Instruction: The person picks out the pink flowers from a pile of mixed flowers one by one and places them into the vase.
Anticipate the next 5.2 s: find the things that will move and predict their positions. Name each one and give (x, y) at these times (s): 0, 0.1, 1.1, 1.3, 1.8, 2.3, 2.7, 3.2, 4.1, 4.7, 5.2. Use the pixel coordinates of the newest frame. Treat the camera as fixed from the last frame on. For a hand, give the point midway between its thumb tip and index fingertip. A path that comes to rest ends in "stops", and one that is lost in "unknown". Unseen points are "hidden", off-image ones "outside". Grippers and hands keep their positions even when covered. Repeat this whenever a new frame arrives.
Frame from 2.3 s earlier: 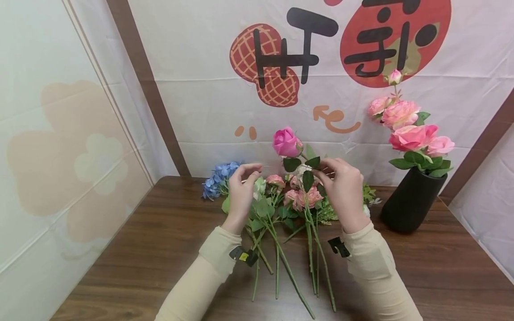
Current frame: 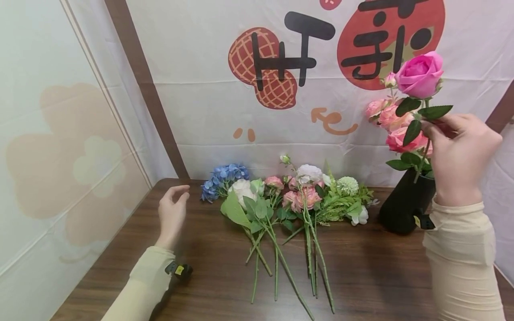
magenta rose: (425, 98) (429, 96) (464, 92) (466, 95) (454, 107) (450, 119) (445, 125) (447, 128) (452, 129) (441, 132) (434, 139)
left hand: (177, 189) (177, 190) (170, 197) (169, 198) (165, 200) (161, 201) (157, 202) (153, 203) stops
right hand: (416, 113) (420, 111) (444, 111) (445, 116) (433, 127) (428, 139) (425, 148) (426, 150) (439, 134) (430, 137) (424, 146)

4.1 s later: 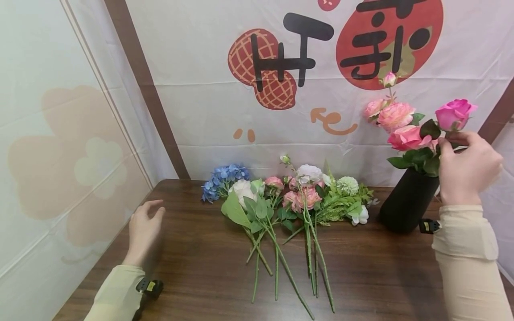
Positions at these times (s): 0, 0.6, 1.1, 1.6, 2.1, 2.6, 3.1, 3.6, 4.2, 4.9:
magenta rose: (450, 128) (440, 132) (432, 138) (433, 143) (443, 144) (448, 146) stops
left hand: (151, 203) (150, 202) (150, 202) (151, 203) (155, 201) (166, 195) (189, 184) (214, 177) (233, 177) (258, 177)
right hand: (438, 133) (429, 136) (423, 146) (421, 151) (428, 150) (457, 152) (443, 147) (375, 161) (346, 174) (332, 174)

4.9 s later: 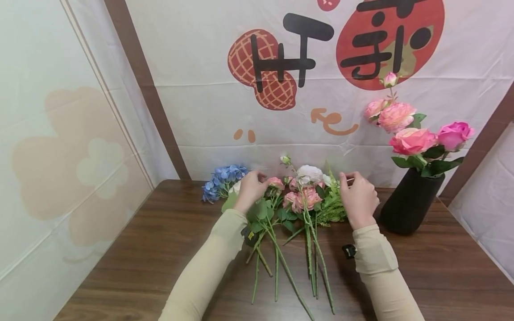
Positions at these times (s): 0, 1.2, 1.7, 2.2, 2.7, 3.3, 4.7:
pink peony stem with two blooms and a bud: (282, 201) (281, 201) (278, 199) (274, 194) (273, 185) (271, 179) (258, 161)
left hand: (258, 178) (266, 194) (263, 196) (260, 191) (264, 181) (263, 168) (241, 149)
right hand: (332, 175) (326, 176) (327, 175) (327, 175) (325, 175) (324, 175) (321, 176)

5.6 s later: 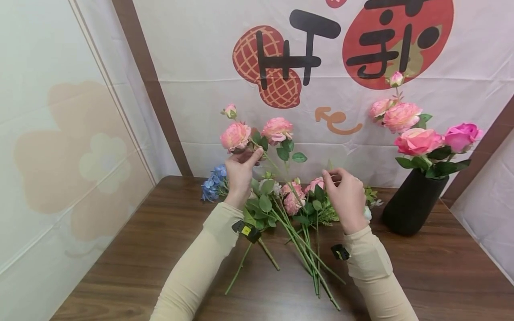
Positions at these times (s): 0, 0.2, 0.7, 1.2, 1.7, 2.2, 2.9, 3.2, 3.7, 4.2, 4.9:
pink peony stem with two blooms and a bud: (269, 160) (274, 160) (286, 163) (294, 166) (296, 167) (297, 169) (301, 167) (310, 162) (330, 150) (355, 137) (410, 121)
left hand: (249, 150) (253, 154) (265, 158) (274, 160) (278, 164) (280, 165) (274, 166) (246, 165) (225, 166) (211, 170) (201, 178)
right hand: (314, 173) (307, 173) (294, 171) (293, 170) (294, 173) (293, 175) (296, 172) (304, 166) (323, 155) (349, 143) (401, 129)

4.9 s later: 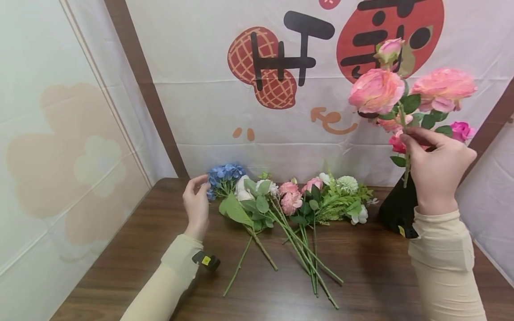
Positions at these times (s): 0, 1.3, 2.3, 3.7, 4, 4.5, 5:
pink peony stem with two blooms and a bud: (403, 120) (447, 110) (453, 125) (442, 128) (443, 130) (444, 132) (443, 134)
left hand: (197, 180) (186, 193) (175, 195) (166, 199) (163, 200) (159, 199) (158, 200)
right hand: (395, 128) (433, 116) (431, 140) (431, 129) (431, 131) (433, 134) (427, 141)

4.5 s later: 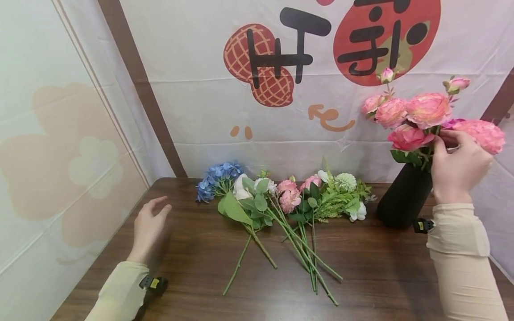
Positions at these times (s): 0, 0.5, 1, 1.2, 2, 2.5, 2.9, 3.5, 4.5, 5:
pink peony stem with two blooms and a bud: (442, 128) (441, 130) (435, 136) (434, 137) (437, 142) stops
left hand: (156, 199) (156, 200) (155, 199) (155, 199) (169, 190) (199, 178) (220, 175) (250, 181) (292, 190) (297, 191)
right hand: (430, 130) (425, 137) (419, 143) (419, 145) (422, 146) (414, 155) (387, 158) (347, 170) (330, 172) (325, 170)

